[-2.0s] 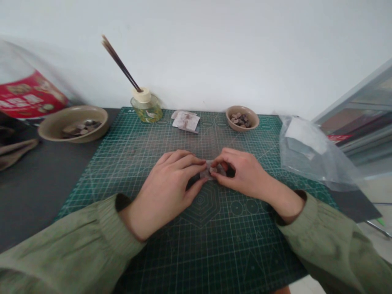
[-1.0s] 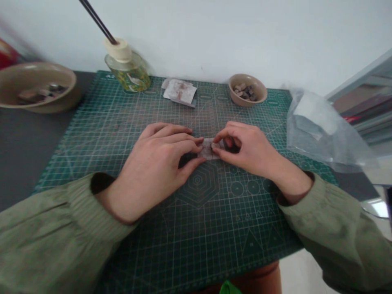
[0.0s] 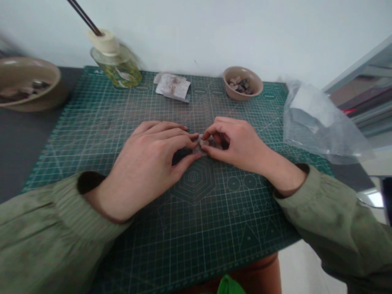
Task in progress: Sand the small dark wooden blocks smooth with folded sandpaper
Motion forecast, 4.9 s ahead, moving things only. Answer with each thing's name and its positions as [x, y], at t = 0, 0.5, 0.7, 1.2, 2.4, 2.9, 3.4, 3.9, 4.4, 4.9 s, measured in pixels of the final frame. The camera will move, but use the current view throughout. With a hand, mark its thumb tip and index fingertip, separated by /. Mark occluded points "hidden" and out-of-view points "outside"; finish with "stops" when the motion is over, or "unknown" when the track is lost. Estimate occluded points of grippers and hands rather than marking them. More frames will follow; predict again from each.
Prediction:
small dark wooden block: [204, 143] [202, 146] [213, 142] [205, 140] [209, 151] [209, 151] [209, 149] [207, 148] [207, 146] [206, 149]
folded gray sandpaper: [202, 148] [206, 145] [206, 146] [210, 142] stops
left hand: [199, 156]/[198, 150] [198, 157]/[199, 151] [198, 157]/[199, 150] [205, 154]/[203, 135] [202, 155]/[209, 144] [201, 156]/[208, 144] [201, 156]/[207, 142] [202, 153]/[208, 142] [202, 155]/[205, 140] [201, 155]/[201, 148]
right hand: [207, 147]/[206, 142] [205, 149]/[205, 144] [210, 146]/[210, 142] [206, 153]/[208, 139] [210, 170]/[212, 144] [209, 172]/[210, 144] [210, 166]/[211, 142] [207, 168]/[210, 145] [206, 167]/[210, 142] [207, 168]/[213, 149]

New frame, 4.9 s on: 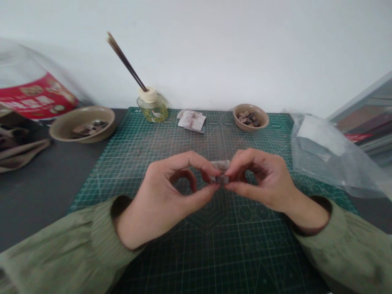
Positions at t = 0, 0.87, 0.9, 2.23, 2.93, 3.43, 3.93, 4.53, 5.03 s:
small dark wooden block: [222, 180] [225, 185] [225, 185] [226, 183] [224, 180] [218, 170] [228, 182] stops
left hand: [217, 185]/[218, 179] [219, 188]/[220, 182] [219, 188]/[221, 181] [230, 190]/[231, 180] [230, 187]/[232, 174] [223, 179]/[224, 165] [231, 195]/[232, 179] stops
right hand: [223, 197]/[228, 179] [224, 198]/[229, 186] [224, 198]/[230, 186] [222, 200]/[228, 198] unknown

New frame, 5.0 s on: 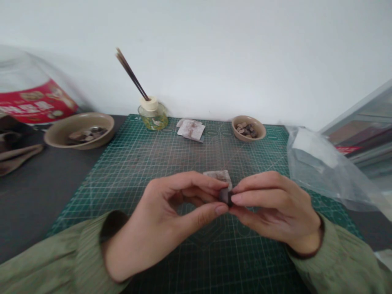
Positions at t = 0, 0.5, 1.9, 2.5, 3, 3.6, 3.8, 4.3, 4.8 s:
small dark wooden block: [226, 197] [222, 192] [222, 192] [218, 190] [220, 190] [224, 198] [224, 198] [225, 201] [224, 197]
left hand: [228, 209]/[230, 192] [225, 204]/[221, 190] [226, 198]/[218, 182] [224, 198]/[218, 188] [223, 199]/[218, 191] [223, 205]/[219, 201] [224, 206]/[219, 202] [230, 216]/[220, 199] [226, 211]/[225, 184]
right hand: [229, 204]/[235, 203] [228, 195]/[227, 188] [226, 202]/[218, 184] [240, 195]/[224, 196] [246, 195]/[234, 197] [228, 200]/[227, 194] [230, 199]/[227, 194] [231, 196]/[226, 195] [230, 200]/[224, 194]

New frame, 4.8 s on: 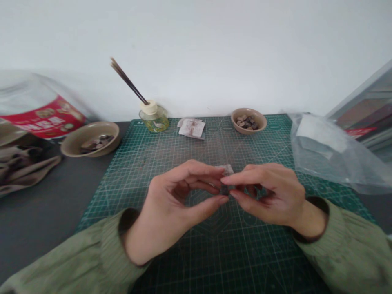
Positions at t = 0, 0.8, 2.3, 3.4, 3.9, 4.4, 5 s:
small dark wooden block: [225, 189] [221, 186] [204, 171] [218, 176] [218, 178] [219, 185] [219, 188]
folded gray sandpaper: [225, 170] [225, 170] [221, 176] [227, 168] [232, 168] [226, 180] [225, 189]
left hand: [229, 202]/[225, 176] [227, 199]/[221, 182] [205, 175]/[209, 169] [218, 181]/[220, 174] [217, 184]/[219, 179] [215, 189]/[216, 185] [216, 191]/[217, 187]
right hand: [231, 191]/[225, 186] [245, 194]/[228, 196] [224, 180]/[228, 169] [221, 179]/[231, 174] [223, 172]/[225, 158] [216, 180]/[229, 183] [211, 189]/[228, 185]

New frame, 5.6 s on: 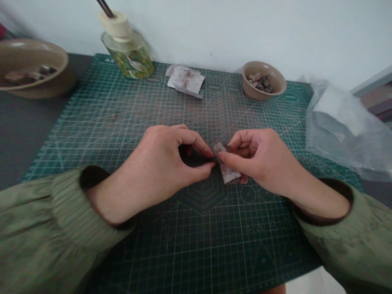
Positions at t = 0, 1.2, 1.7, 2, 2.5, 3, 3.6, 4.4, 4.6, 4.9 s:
right hand: [206, 160]/[227, 157] [211, 163]/[231, 160] [209, 166]/[228, 162] [208, 166]/[227, 162] [211, 166]/[229, 163] [211, 166]/[229, 162] [212, 166]/[229, 162] [213, 166]/[229, 162] [214, 166]/[229, 161] [216, 165]/[229, 161]

